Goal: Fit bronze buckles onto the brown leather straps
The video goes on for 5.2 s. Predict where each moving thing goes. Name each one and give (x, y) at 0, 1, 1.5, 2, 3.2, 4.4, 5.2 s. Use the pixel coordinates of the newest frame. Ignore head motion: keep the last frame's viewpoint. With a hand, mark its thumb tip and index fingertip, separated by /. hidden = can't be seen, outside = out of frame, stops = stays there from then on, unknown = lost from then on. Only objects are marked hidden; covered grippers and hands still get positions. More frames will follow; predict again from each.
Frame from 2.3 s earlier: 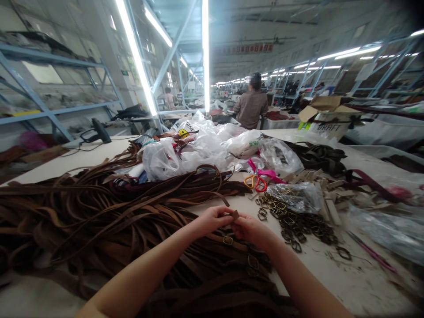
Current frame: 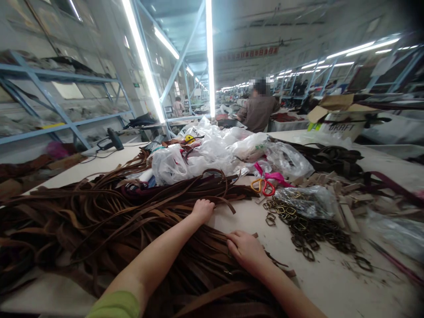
brown leather strap: (216, 201) (250, 224) (252, 222) (248, 214) (247, 225) (248, 230) (207, 228)
bronze buckle: hidden (298, 236) (284, 228) (252, 223) (252, 226) (269, 233) (235, 240)
left hand: (214, 211)/(213, 210) (249, 227)/(246, 234) (250, 227)/(250, 228) (252, 220)/(249, 225) (250, 227)/(250, 227) (244, 235)/(238, 234) (202, 220)/(201, 220)
right hand: (228, 239)/(225, 239) (295, 233)/(297, 234) (286, 228)/(289, 231) (256, 221)/(256, 220) (245, 228)/(246, 230) (277, 231)/(279, 224) (236, 227)/(232, 220)

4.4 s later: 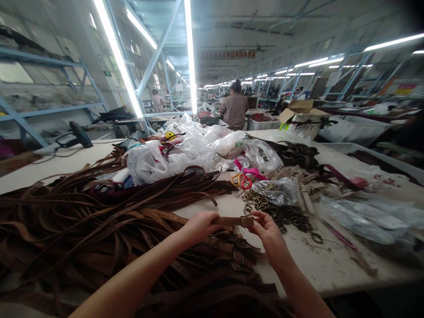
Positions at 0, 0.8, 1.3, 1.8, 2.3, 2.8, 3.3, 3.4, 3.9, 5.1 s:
brown leather strap: (225, 221) (187, 224) (184, 229) hidden hidden hidden hidden hidden hidden hidden
bronze buckle: (244, 222) (214, 232) hidden hidden hidden hidden hidden hidden hidden hidden
brown leather strap: hidden (196, 199) (193, 200) (207, 208) (225, 218) (236, 225) (223, 205) (220, 204) (219, 204) (222, 221)
bronze buckle: hidden hidden hidden hidden hidden (270, 222) (228, 212) (224, 213) (223, 212) (229, 222)
left hand: (222, 227)/(217, 226) (183, 217)/(182, 217) (184, 210)/(184, 207) unknown
right hand: (250, 219)/(252, 213) (214, 220)/(212, 214) (205, 241)/(203, 237) (235, 225)/(231, 221) (275, 221)/(273, 222) (273, 223)/(271, 224) (229, 216)/(231, 218) (225, 217)/(226, 219) (227, 212)/(225, 215) (228, 219)/(228, 218)

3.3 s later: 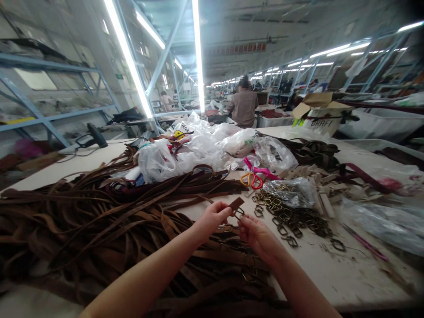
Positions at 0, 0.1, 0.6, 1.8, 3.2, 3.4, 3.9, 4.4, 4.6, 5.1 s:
brown leather strap: (233, 206) (231, 205) (229, 205) (233, 223) (223, 220) (224, 223) (224, 219) stops
bronze buckle: (239, 214) (235, 215) (234, 213) (240, 224) (226, 221) (227, 224) (224, 224) (224, 222) (226, 221) (226, 218)
left hand: (233, 210)/(231, 212) (232, 210)/(229, 212) (231, 211)/(227, 211) (233, 221)/(230, 224) (222, 216)/(221, 218) (223, 219)/(223, 220) (221, 217)/(220, 219) (220, 214)/(219, 216) (220, 213)/(219, 215) (222, 209)/(221, 212)
right hand: (240, 219)/(242, 220) (236, 219)/(237, 221) (239, 214)/(235, 217) (239, 222)/(239, 220) (228, 219)/(229, 218) (226, 221)/(227, 219) (228, 218)/(228, 216) (225, 217)/(226, 217) (228, 216)/(229, 216) (229, 215)/(228, 214)

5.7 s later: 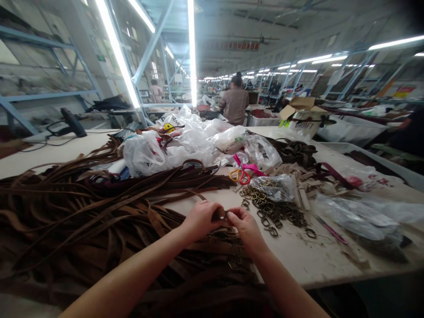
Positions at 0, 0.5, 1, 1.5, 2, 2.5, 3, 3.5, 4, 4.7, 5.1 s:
brown leather strap: (219, 214) (187, 220) (189, 223) hidden hidden hidden hidden hidden hidden hidden hidden
bronze buckle: (225, 216) (213, 224) hidden hidden hidden hidden hidden hidden hidden hidden hidden
brown leather strap: hidden (187, 196) (186, 195) (220, 207) (233, 217) (223, 200) (218, 201) (219, 205) (218, 200) (225, 207) (206, 195)
bronze buckle: hidden hidden hidden hidden (264, 217) (235, 209) (223, 213) (226, 211) (234, 204) (223, 212) (210, 207)
left hand: (222, 221)/(222, 213) (180, 215)/(178, 218) (175, 203)/(176, 200) (215, 209)/(214, 211) (229, 218)/(228, 222) (227, 206)/(222, 209) (226, 207)/(224, 210) (223, 211)/(220, 213) (217, 202)/(214, 208) (222, 209)/(225, 203) (208, 198)/(206, 200)
right hand: (229, 212)/(229, 213) (238, 220)/(238, 215) (213, 229)/(208, 226) (235, 214)/(231, 212) (264, 221)/(268, 221) (235, 208)/(236, 210) (224, 212)/(220, 211) (226, 205)/(226, 206) (234, 204)/(234, 204) (220, 205)/(223, 205) (211, 202)/(214, 203)

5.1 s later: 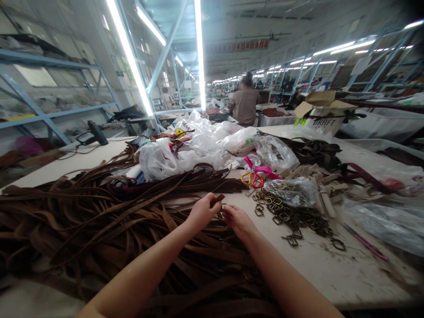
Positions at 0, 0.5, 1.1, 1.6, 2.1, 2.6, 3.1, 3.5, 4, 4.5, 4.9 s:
brown leather strap: (217, 200) (219, 210) (224, 218) (222, 222) (229, 228) (200, 228) (208, 230) hidden hidden hidden hidden
bronze buckle: (222, 212) (221, 214) (226, 218) (225, 220) (248, 231) (225, 231) hidden hidden hidden hidden hidden
brown leather strap: hidden hidden hidden hidden hidden (199, 203) (209, 202) (253, 207) (272, 234) (252, 221) (252, 223)
left hand: (220, 203)/(217, 205) (220, 206)/(216, 209) (224, 220)/(228, 204) (226, 231)/(228, 214) (216, 224)/(213, 226) (193, 224)/(190, 229) (204, 207)/(206, 205) (248, 214)/(246, 218) (268, 236)/(272, 238) (250, 224)/(245, 232) (250, 225)/(242, 233)
right hand: (223, 206)/(226, 208) (222, 209)/(225, 212) (226, 214)/(226, 218) (225, 221)/(226, 220) (263, 233)/(268, 230) (237, 224)/(234, 214) (237, 242)/(232, 235) (250, 227)/(245, 220) (244, 239)/(241, 231) (280, 225)/(279, 227) (278, 227)/(279, 228)

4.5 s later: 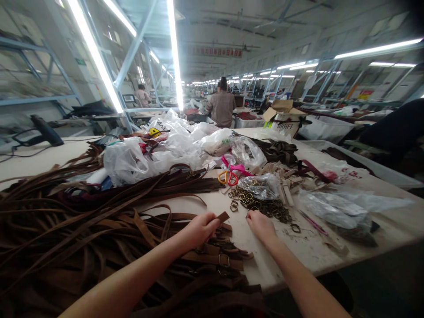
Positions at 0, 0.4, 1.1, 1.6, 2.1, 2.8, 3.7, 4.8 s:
brown leather strap: (221, 218) (220, 219) (205, 209) (201, 207) (212, 225) (211, 217) (207, 217) (200, 214)
bronze buckle: (250, 216) (247, 223) (211, 217) (207, 216) (214, 223) (212, 220) (213, 218) (213, 213)
left hand: (220, 221)/(217, 229) (220, 221)/(214, 231) (208, 218)/(209, 218) (207, 213)/(205, 217) (210, 223)/(207, 229) (209, 219)/(212, 219) (215, 235)/(209, 202) (194, 199)/(194, 201)
right hand: (250, 218)/(250, 220) (249, 220)/(249, 221) (215, 219)/(215, 220) (212, 214)/(212, 217) (216, 216)/(216, 222) (208, 219)/(209, 223) (219, 215)/(220, 212) (226, 228)/(221, 224)

